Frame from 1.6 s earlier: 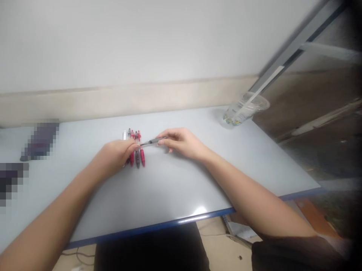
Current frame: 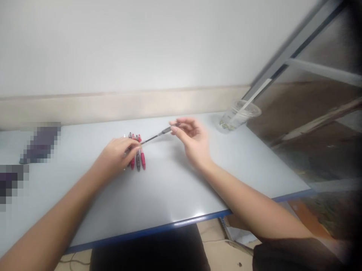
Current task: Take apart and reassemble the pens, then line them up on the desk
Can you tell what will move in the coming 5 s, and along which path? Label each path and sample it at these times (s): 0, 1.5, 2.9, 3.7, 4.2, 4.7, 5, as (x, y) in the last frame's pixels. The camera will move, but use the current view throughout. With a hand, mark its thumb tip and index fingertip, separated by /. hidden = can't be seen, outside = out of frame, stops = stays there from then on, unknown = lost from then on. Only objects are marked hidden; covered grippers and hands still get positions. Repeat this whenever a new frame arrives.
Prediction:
gray retractable pen: (152, 139) (154, 139) (148, 146) (151, 150) (150, 152) stops
left hand: (138, 148)/(139, 151) (138, 147)/(141, 150) (142, 150)/(144, 152) (144, 153)/(147, 152) (144, 154)/(148, 153) (145, 155)/(148, 154) (145, 155)/(147, 156)
right hand: (171, 127)/(177, 123) (175, 126)/(181, 119) (160, 138)/(164, 141) (156, 148)/(163, 158) (153, 154)/(156, 155) (153, 157)/(155, 154) (156, 156)/(157, 157)

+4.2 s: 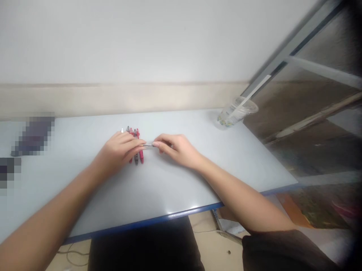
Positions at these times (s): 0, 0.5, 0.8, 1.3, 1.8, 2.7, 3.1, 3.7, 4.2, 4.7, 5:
gray retractable pen: (149, 145) (150, 146) (149, 146) (148, 147) (149, 146) (157, 147) (161, 147) (160, 139) (164, 142) stops
gray retractable pen: (136, 157) (136, 157) (136, 157) (136, 157) (136, 157) (136, 157) (136, 157) (136, 157) (136, 157) (134, 147) (136, 146)
left hand: (143, 147)/(146, 146) (143, 148)/(146, 148) (143, 148)/(145, 149) (144, 150)/(141, 153) (146, 148)/(143, 152) (138, 138)/(139, 138) (137, 140)/(134, 141) (142, 143)/(137, 142) (137, 138)/(137, 141) (143, 156)/(142, 143) (136, 175)/(141, 135)
right hand: (152, 146)/(154, 148) (152, 150)/(154, 147) (154, 149)/(156, 150) (152, 152)/(154, 150) (156, 145)/(161, 156) (147, 146)/(152, 127) (154, 138)/(156, 126) (158, 128)/(162, 119) (159, 128)/(162, 123) (158, 129)/(160, 124) (161, 128)/(162, 124)

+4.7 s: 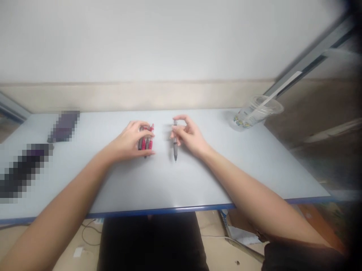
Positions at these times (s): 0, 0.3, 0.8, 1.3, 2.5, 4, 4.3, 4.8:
gray retractable pen: (175, 141) (178, 140) (178, 139) (177, 141) (175, 143) (165, 141) stops
red retractable pen: (151, 139) (154, 140) (156, 141) (156, 140) (158, 135) (146, 126) (150, 133) (158, 136)
gray retractable pen: (147, 142) (149, 142) (149, 141) (149, 141) (151, 135) (146, 140) stops
left hand: (154, 151)/(154, 140) (147, 169)/(153, 132) (151, 161)/(151, 129) (157, 166)/(160, 135) (158, 141)/(153, 140) (152, 123)/(152, 131) (160, 135)/(159, 141) (151, 136)/(149, 138)
right hand: (171, 127)/(173, 122) (174, 125)/(175, 122) (174, 125)/(176, 121) (173, 125)/(174, 123) (171, 126)/(173, 124) (153, 143)/(161, 152) (156, 143)/(159, 152) (169, 126)/(184, 150)

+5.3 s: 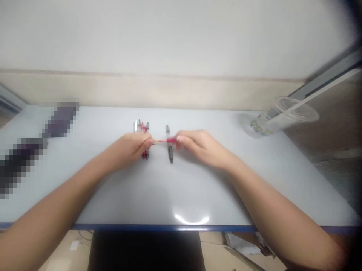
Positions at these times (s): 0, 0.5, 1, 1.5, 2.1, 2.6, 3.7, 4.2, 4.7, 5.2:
red retractable pen: (159, 141) (160, 140) (161, 141) (161, 135) (165, 127) (165, 128) (156, 136) (155, 137) (157, 139) (152, 140)
left hand: (152, 138)/(143, 155) (151, 139)/(142, 153) (152, 140)/(143, 153) (153, 138)/(147, 150) (149, 133)/(152, 136) (152, 134)/(154, 139) (154, 133)/(146, 136) (154, 133)/(146, 136) (155, 135)/(147, 136) (154, 126)/(145, 117)
right hand: (172, 138)/(182, 150) (170, 142)/(174, 143) (169, 139)/(179, 146) (177, 126)/(179, 129) (197, 113)/(197, 113) (188, 115)/(188, 115) (174, 134)/(178, 144) (172, 138)/(176, 146) (171, 139)/(179, 153) (156, 157)/(165, 168)

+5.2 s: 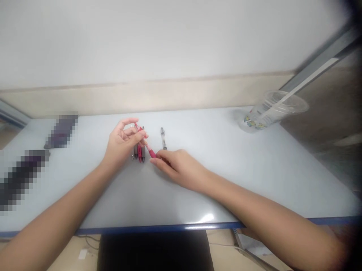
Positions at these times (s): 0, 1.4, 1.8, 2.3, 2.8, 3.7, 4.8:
red retractable pen: (146, 143) (140, 142) (144, 151) (149, 153) (149, 158) (150, 156) (160, 138)
left hand: (146, 130)/(138, 123) (139, 122)/(131, 122) (145, 125)/(137, 128) (148, 128)/(142, 131) (149, 130)/(143, 136) (148, 134)/(138, 136) (146, 143)/(138, 146)
right hand: (150, 160)/(160, 170) (160, 150)/(161, 152) (154, 158)/(146, 153) (163, 158)/(143, 158) (159, 161)/(142, 161) (154, 160)/(142, 161) (157, 151)/(158, 149)

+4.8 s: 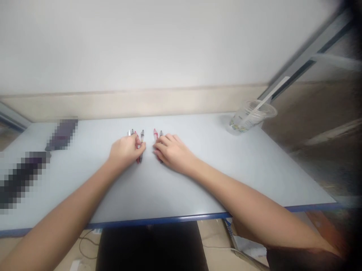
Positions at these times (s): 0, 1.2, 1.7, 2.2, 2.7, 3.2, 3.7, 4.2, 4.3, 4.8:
gray retractable pen: (142, 146) (126, 141) (118, 145) (131, 148) (129, 151) (146, 137) (154, 151) (147, 150) (145, 149) (147, 147)
left hand: (144, 144)/(137, 147) (131, 145)/(122, 142) (124, 143)/(118, 146) (133, 148)/(128, 149) (113, 117)/(125, 151) (140, 128)/(138, 136) (154, 150)/(140, 162) (146, 149)/(137, 162) (146, 147)/(137, 162) (146, 146)/(135, 160)
right hand: (154, 151)/(155, 150) (149, 165)/(150, 143) (146, 178)/(155, 171) (140, 182)/(149, 179) (140, 176)/(160, 185) (160, 135)/(172, 158) (156, 144)/(176, 164) (156, 153)/(161, 158) (157, 152)/(159, 152) (159, 148)/(161, 151)

